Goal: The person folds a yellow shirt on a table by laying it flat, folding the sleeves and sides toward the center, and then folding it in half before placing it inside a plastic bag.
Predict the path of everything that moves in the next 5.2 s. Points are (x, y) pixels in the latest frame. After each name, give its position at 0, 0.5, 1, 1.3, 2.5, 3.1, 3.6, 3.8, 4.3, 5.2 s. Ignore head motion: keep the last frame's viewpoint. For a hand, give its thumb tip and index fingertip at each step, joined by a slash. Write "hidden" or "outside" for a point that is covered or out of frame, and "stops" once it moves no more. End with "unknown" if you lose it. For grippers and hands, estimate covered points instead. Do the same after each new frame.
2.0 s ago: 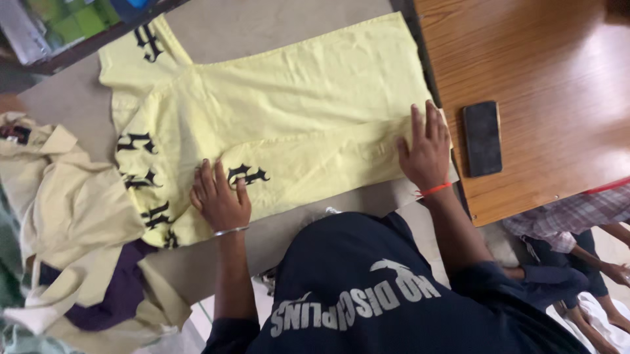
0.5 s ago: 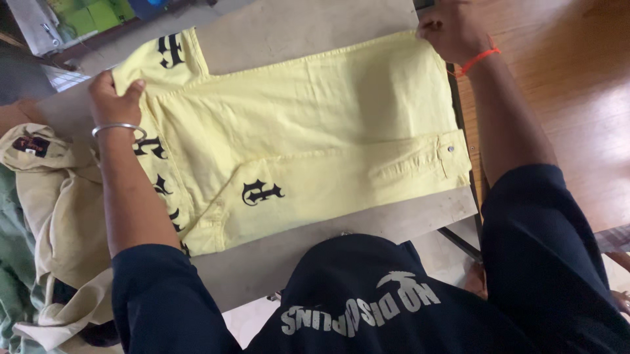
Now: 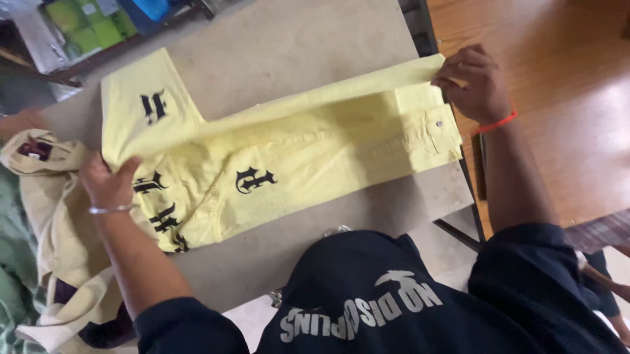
yellow shirt with black lettering: (281, 148) (283, 145) (293, 150) (288, 150) (284, 157) (285, 147) (287, 152) (287, 156) (287, 150) (294, 146)
left hand: (142, 154)/(122, 140) (185, 196)/(151, 176) (282, 160)/(260, 133) (269, 155)/(244, 127) (301, 165)/(302, 143) (311, 118)/(313, 109) (335, 157)/(340, 148) (337, 166)/(341, 156) (269, 141)/(246, 113) (244, 129)/(242, 124)
right hand: (438, 79)/(443, 76) (423, 113)/(421, 100) (390, 109)/(415, 80) (390, 109)/(412, 81) (390, 112)/(412, 86) (391, 111)/(413, 85) (396, 98)/(412, 79) (366, 88)/(389, 61) (374, 97)/(390, 67) (344, 86)/(364, 54)

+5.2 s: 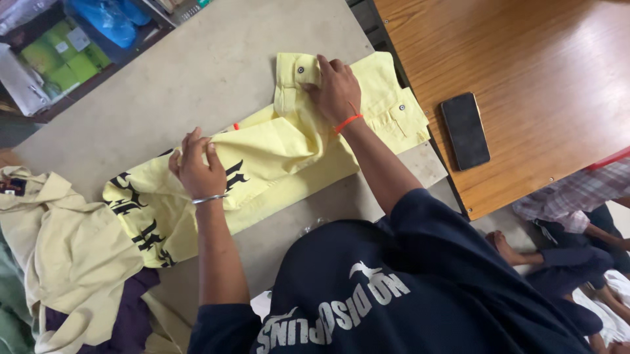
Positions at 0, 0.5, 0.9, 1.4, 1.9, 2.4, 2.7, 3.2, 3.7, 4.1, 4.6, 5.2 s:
yellow shirt with black lettering: (266, 155) (275, 151) (269, 155) (272, 149) (267, 151) (259, 155) (258, 150) (247, 148) (212, 137) (201, 139) (195, 143) (237, 157)
left hand: (212, 146)/(210, 141) (214, 133)/(210, 126) (252, 154)/(221, 132) (264, 163)/(229, 143) (255, 173)/(220, 152) (249, 166)/(229, 133) (248, 155)/(225, 125) (266, 163)/(242, 138) (258, 159)/(230, 137) (219, 174)/(194, 155) (224, 180)/(189, 167) (238, 189)/(223, 167)
right hand: (308, 87)/(322, 51) (395, 92)/(416, 66) (403, 82)/(409, 76) (396, 81)/(406, 63) (405, 102)/(414, 95) (417, 176)/(420, 162) (411, 182)/(431, 170) (398, 177)/(400, 168) (293, 152)/(310, 115) (225, 137)/(247, 101) (279, 136)/(277, 115) (286, 171)/(290, 147)

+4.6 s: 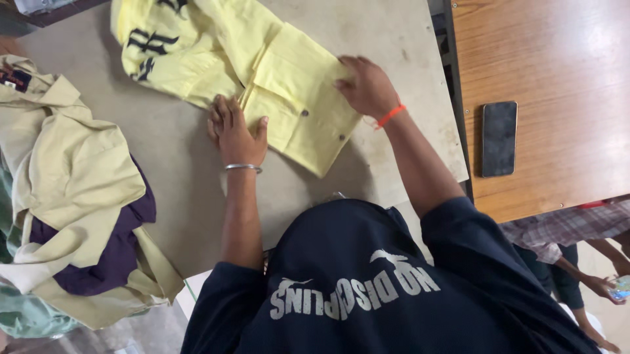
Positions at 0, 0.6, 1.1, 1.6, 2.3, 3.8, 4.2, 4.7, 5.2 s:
yellow shirt with black lettering: (248, 71) (290, 97) (292, 102) (293, 107) (294, 118) (289, 108) (292, 112) (299, 96) (282, 128)
left hand: (265, 120)/(231, 97) (277, 133)/(266, 106) (266, 112)/(261, 93) (298, 212)/(290, 187) (276, 215)/(277, 211) (246, 86)/(229, 69) (246, 92)/(225, 72) (213, 118)/(208, 109) (206, 166)/(198, 156)
right hand: (339, 85)/(341, 62) (343, 121)/(351, 97) (340, 105)/(347, 98) (358, 192)/(346, 172) (372, 197)/(362, 191) (321, 65)/(322, 41) (319, 70)/(326, 50) (350, 146)/(351, 148) (319, 158)/(313, 124)

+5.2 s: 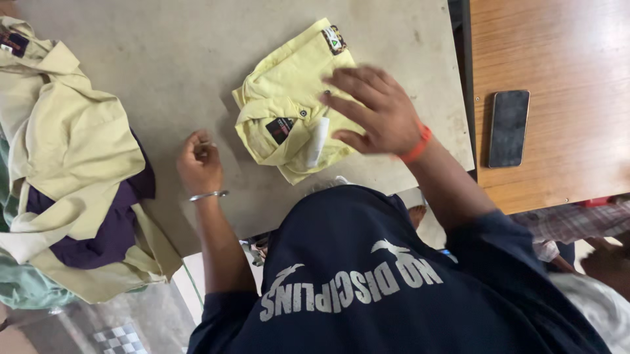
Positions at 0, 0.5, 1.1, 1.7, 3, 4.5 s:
yellow shirt with black lettering: (295, 101) (311, 104) (306, 98) (305, 99) (294, 94) (294, 94)
clear plastic bag: hidden hidden hidden hidden (347, 197) (215, 98)
left hand: (211, 143)/(203, 132) (283, 140)/(267, 119) (318, 109)/(299, 69) (331, 117)/(296, 85) (333, 115)/(300, 79) (226, 174)/(236, 146)
right hand: (332, 136)/(328, 99) (302, 126)/(315, 81) outside (491, 201)/(490, 194) (377, 212)/(379, 213) (368, 164)/(385, 116)

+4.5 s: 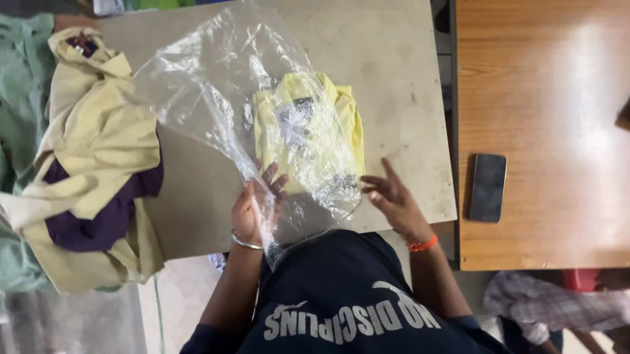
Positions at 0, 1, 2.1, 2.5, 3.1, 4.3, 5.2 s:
yellow shirt with black lettering: (309, 136) (309, 136) (302, 140) (367, 164) (386, 184) (348, 163) (336, 164)
clear plastic bag: (251, 118) (229, 122) (221, 94) (234, 92) (258, 93) (254, 112) (250, 105)
left hand: (247, 182)/(260, 161) (219, 166)/(210, 154) (285, 169)/(262, 137) (290, 167)/(266, 135) (302, 188)/(288, 138) (294, 195)/(296, 159) (301, 197)/(296, 160)
right hand: (372, 193)/(390, 156) (314, 165)/(352, 135) (336, 150)/(339, 148) (398, 187)/(397, 182) (407, 225)/(418, 221) (309, 206)/(302, 201) (354, 135)/(355, 105)

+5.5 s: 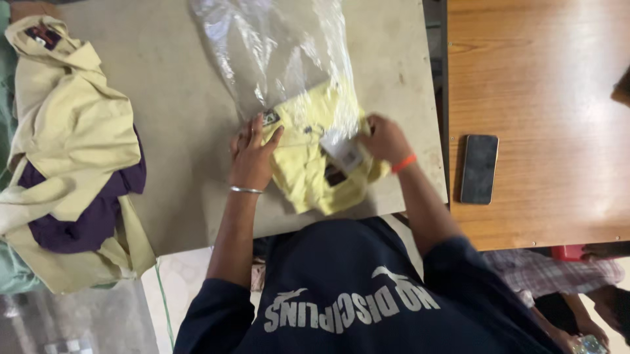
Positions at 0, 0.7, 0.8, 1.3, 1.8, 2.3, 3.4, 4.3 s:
clear plastic bag: (281, 59) (302, 58) (306, 57) (309, 43) (321, 42) (323, 45) (316, 72) (302, 97)
left hand: (265, 150)/(281, 128) (266, 135)/(259, 118) (266, 132)/(255, 116) (258, 139)/(257, 133) (256, 137)/(252, 126) (256, 135)/(251, 117) (262, 142)/(259, 136) (263, 183)/(255, 168)
right hand: (357, 136)/(364, 124) (368, 138)/(364, 109) (369, 135)/(365, 111) (375, 137)/(371, 120) (373, 147)/(376, 124) (373, 147)/(374, 124) (375, 137)/(371, 131) (374, 169)/(366, 157)

